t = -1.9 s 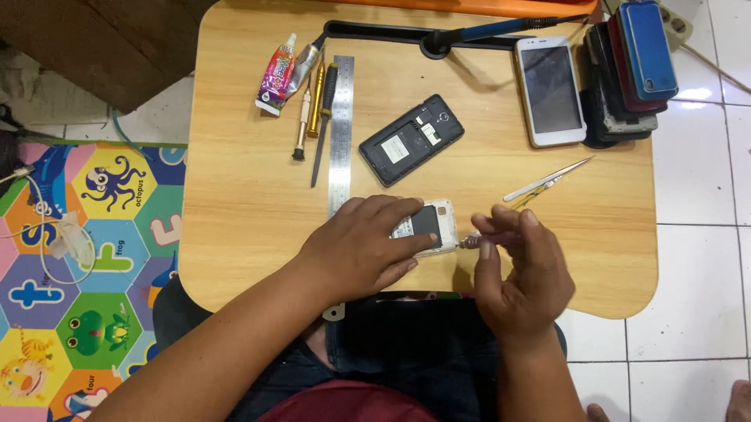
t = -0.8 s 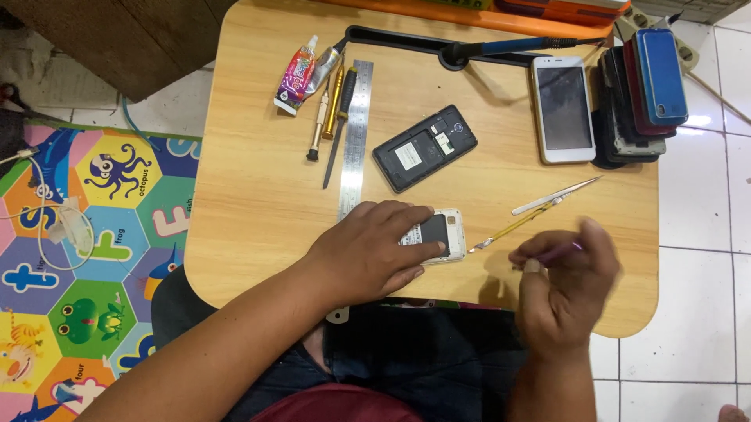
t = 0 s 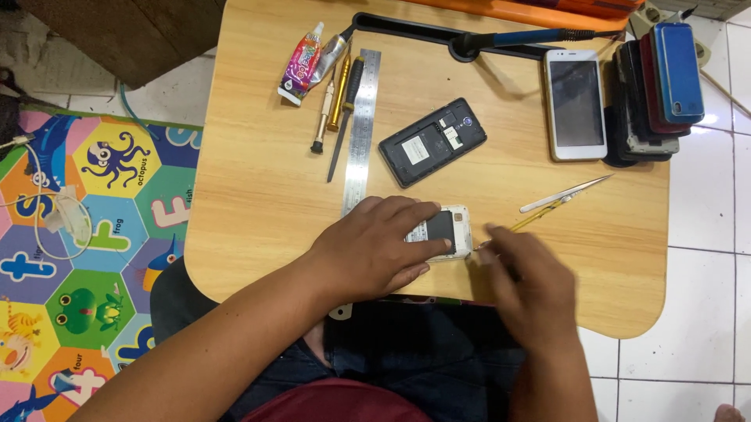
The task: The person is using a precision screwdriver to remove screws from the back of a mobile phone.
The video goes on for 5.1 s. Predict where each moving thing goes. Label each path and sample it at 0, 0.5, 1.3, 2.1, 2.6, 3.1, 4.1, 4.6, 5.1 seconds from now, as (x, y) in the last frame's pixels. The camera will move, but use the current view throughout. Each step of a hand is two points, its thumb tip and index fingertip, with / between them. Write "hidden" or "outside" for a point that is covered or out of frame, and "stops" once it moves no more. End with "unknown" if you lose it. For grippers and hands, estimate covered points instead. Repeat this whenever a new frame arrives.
purple precision screwdriver: (498, 257) (521, 262) (519, 265) (514, 259) (516, 263) (518, 264) (510, 258) stops
right hand: (484, 256)/(488, 230) (550, 257)/(565, 238) (547, 264)/(564, 247) (533, 259)/(553, 236) (545, 262)/(564, 239) (547, 262)/(568, 242) (517, 258)/(542, 246) (490, 258)/(538, 248) (484, 258)/(538, 241)

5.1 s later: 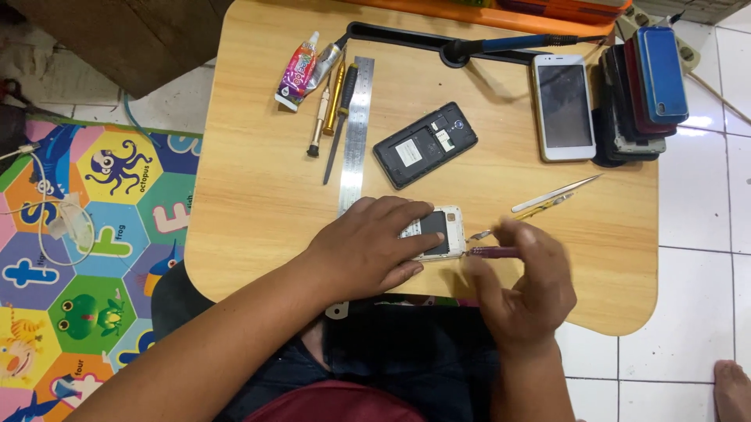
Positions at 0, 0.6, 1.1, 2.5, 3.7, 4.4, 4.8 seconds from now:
purple precision screwdriver: (498, 252) (535, 220) (507, 229) (506, 228) (510, 226) (481, 214) (467, 213)
white phone with back cover off: (420, 233) (420, 245) (423, 250) (417, 248) (423, 245) stops
left hand: (416, 267)/(436, 239) (404, 266)/(436, 252) (423, 302)/(466, 251) (426, 298)/(464, 238) (404, 277)/(422, 212) (408, 275)/(436, 212) (412, 272)/(437, 214)
right hand: (474, 255)/(523, 237) (547, 224)/(593, 194) (509, 235)/(544, 209) (514, 235)/(549, 209) (508, 229)/(549, 205) (483, 218)/(518, 191) (462, 212)/(480, 197)

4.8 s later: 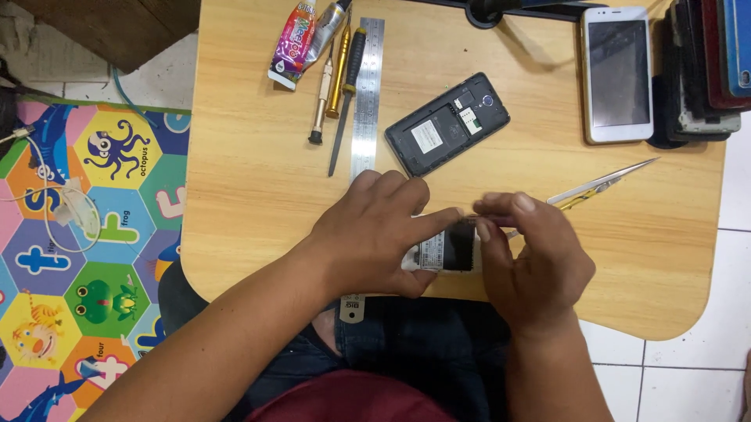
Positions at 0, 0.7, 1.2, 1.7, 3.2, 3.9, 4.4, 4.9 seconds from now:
purple precision screwdriver: (498, 219) (491, 214) (500, 208) (512, 205) (461, 215) (461, 212) stops
left hand: (429, 276)/(459, 213) (428, 277)/(460, 213) (424, 281)/(426, 206) (406, 274)/(405, 219) (408, 272)/(416, 215) stops
right hand: (490, 213)/(517, 205) (497, 216)/(519, 184) (496, 210)/(536, 176) (498, 214)/(569, 170) (458, 211)/(476, 198) (454, 211)/(488, 191) (469, 213)/(489, 190) (460, 201)/(482, 184)

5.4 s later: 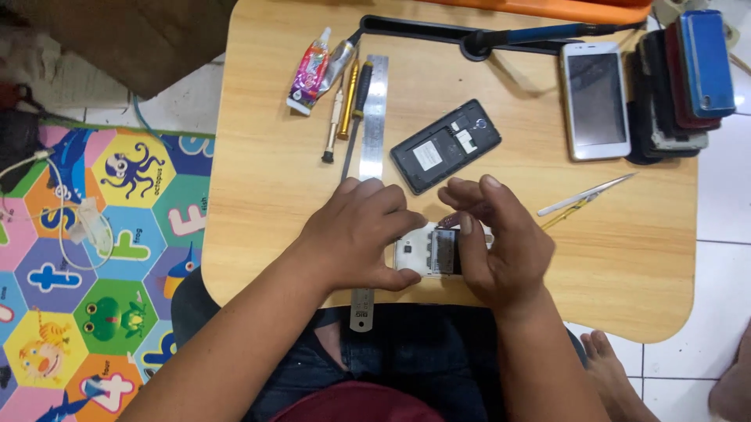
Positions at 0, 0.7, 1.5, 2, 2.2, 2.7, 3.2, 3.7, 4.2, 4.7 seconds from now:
purple precision screwdriver: (460, 216) (494, 215) (509, 222) (490, 231) (484, 239) (474, 228) (484, 231) (530, 213) (525, 208) (524, 206)
white phone with back cover off: (444, 251) (465, 251) (471, 261) (468, 263) (465, 266) (447, 271) (451, 279) (480, 280) (456, 285) (456, 285)
left hand: (419, 278)/(417, 223) (422, 278)/(420, 222) (423, 281)/(420, 223) (420, 280)/(420, 224) (422, 279)/(420, 224) (416, 283)/(414, 227) (417, 285)/(414, 225) (425, 245)/(420, 224) (432, 228)/(437, 229) (446, 219)/(445, 221)
right hand: (468, 214)/(483, 180) (458, 217)/(501, 179) (472, 223)/(514, 179) (470, 223)/(494, 190) (448, 231)/(482, 205) (455, 219)/(495, 187) (477, 225)/(512, 181) (514, 206)/(566, 167) (515, 198)/(569, 166) (510, 194)/(565, 167)

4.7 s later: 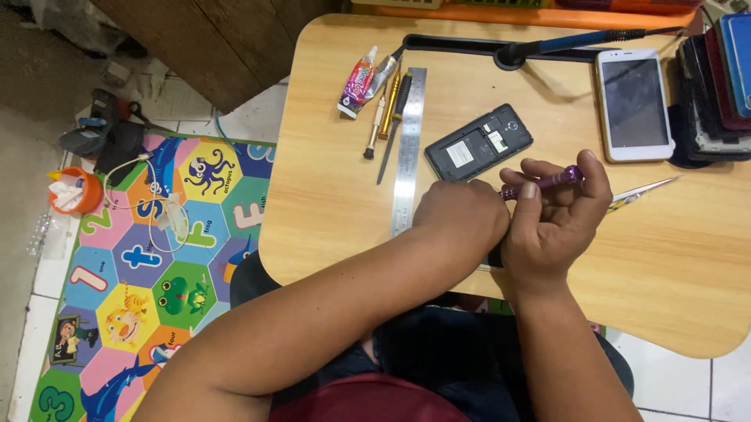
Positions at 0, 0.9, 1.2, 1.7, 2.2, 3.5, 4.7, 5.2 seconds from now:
purple precision screwdriver: (540, 184) (550, 178) (549, 169) (532, 170) stops
white phone with back cover off: (488, 254) (488, 254) (488, 254) (488, 254) (488, 254) (488, 254) (456, 229) (453, 227)
pale gold screwdriver with black cap: (377, 121) (353, 133) (397, 214) (445, 233) (507, 183) (547, 182) (518, 205) (508, 210)
bright gold screwdriver: (391, 101) (391, 101) (391, 101) (391, 101) (394, 92) (446, 200) stops
black-handled metal file: (394, 127) (394, 127) (394, 127) (394, 127) (390, 130) (412, 148) stops
left hand: (476, 212)/(476, 215) (334, 158)/(341, 143) (375, 235)/(383, 218) (414, 252)/(425, 242) (380, 128)/(390, 113) (406, 217)/(417, 208) (435, 266)/(441, 212) (436, 265)/(441, 211)
right hand: (535, 184)/(587, 156) (555, 168)/(590, 143) (526, 172)/(568, 144) (443, 234)/(427, 229) (508, 187)/(499, 175) (542, 182)/(582, 147) (504, 208)/(554, 180) (494, 215)/(540, 191)

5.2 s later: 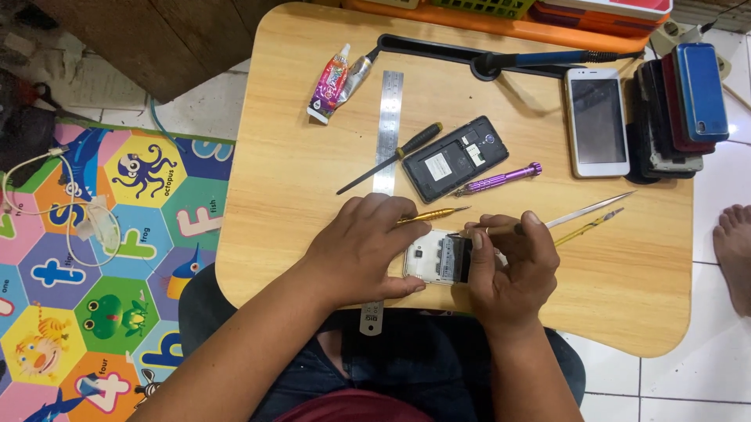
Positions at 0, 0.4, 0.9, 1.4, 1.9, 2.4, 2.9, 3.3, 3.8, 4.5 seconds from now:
pale gold screwdriver with black cap: (493, 230) (473, 223) (465, 227) (469, 228) (470, 225) (474, 223) (474, 225) stops
right hand: (480, 235)/(529, 214) (458, 222)/(496, 195) (464, 224)/(477, 209) (470, 229)/(486, 211) (466, 229)/(488, 204) (473, 225)/(498, 197) (464, 230)/(494, 206) (473, 234)/(505, 209) stops

